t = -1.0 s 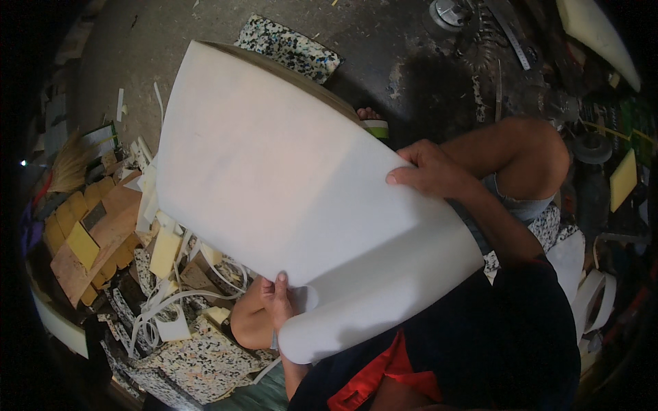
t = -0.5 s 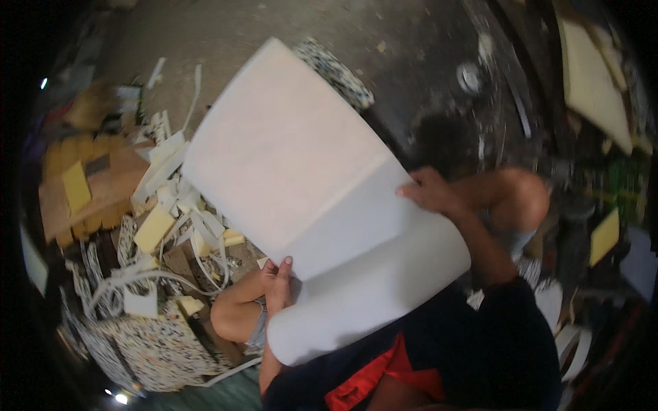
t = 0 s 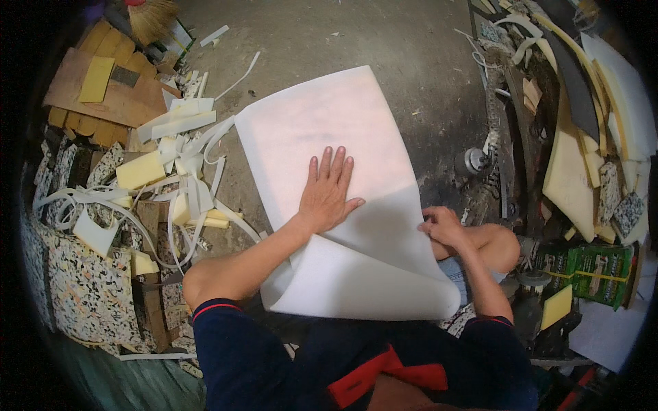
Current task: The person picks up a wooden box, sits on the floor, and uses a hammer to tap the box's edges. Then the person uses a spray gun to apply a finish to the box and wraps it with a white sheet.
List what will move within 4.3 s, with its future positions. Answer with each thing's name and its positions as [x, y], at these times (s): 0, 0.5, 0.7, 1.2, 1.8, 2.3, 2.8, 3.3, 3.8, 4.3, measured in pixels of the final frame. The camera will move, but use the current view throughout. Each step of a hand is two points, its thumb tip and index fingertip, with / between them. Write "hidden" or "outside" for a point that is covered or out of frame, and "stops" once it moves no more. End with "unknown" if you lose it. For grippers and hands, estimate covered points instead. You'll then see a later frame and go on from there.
white foam sheet: [339, 200] [334, 202] [339, 203] [352, 211] [341, 202] [339, 203] [328, 202] [334, 203] [340, 200] [334, 183]
left hand: [358, 196]/[347, 155] [356, 195]/[348, 158] [356, 195]/[348, 158] [388, 273]/[392, 247] [325, 186]/[296, 152] [285, 101]/[261, 84] [290, 116]/[273, 95] [301, 126]/[282, 103] [238, 176]/[242, 174] [228, 172]/[254, 164]
right hand: [417, 217]/[421, 209] [335, 88]/[361, 65] [373, 130]/[402, 108] [370, 163]/[383, 132] [370, 166]/[380, 134] [371, 164]/[382, 133] [320, 96]/[332, 71] [359, 166]/[385, 137] [413, 129]/[423, 125] [413, 110]/[381, 130]

